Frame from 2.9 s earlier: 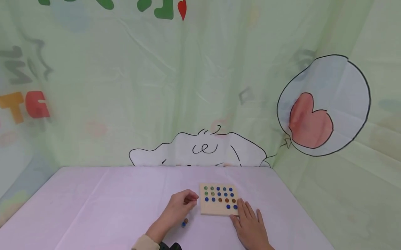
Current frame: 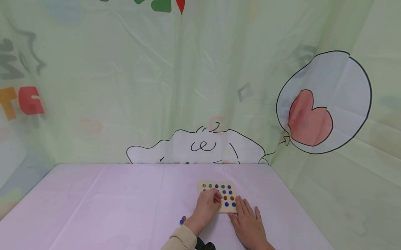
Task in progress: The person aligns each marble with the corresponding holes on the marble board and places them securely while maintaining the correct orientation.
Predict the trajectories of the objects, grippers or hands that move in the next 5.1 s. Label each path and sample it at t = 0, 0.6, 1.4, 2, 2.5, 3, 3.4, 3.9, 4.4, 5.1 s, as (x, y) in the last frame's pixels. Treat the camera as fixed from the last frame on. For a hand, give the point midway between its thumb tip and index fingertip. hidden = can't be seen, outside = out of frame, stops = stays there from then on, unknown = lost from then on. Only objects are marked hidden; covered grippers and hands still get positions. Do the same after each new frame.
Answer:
left hand: (230, 201) (231, 199) (224, 192) (213, 191) (205, 192) (197, 197) (195, 199) (196, 206) (199, 215) (197, 214)

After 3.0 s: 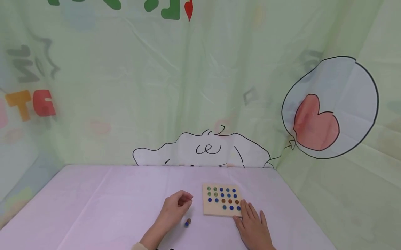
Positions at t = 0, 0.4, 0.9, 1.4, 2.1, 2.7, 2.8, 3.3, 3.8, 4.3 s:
left hand: (202, 199) (200, 201) (200, 209) (204, 217) (202, 216) (202, 214) (202, 214) (205, 209) (210, 204) (215, 201)

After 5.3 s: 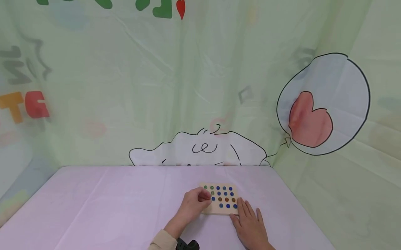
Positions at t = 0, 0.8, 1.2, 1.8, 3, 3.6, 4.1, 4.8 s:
left hand: (220, 199) (224, 199) (224, 200) (224, 201) (214, 194) (200, 200) (192, 209) (195, 221)

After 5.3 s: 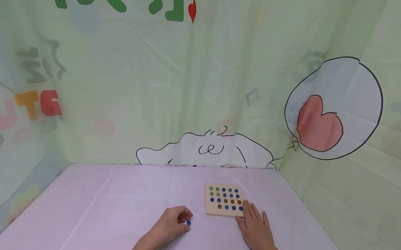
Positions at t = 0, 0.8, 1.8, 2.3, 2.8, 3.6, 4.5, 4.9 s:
dark blue glass marble: (189, 223) (189, 221) (192, 210) (201, 204) (208, 202) (212, 203) stops
left hand: (201, 223) (201, 221) (204, 210) (212, 204) (219, 201) (223, 204) stops

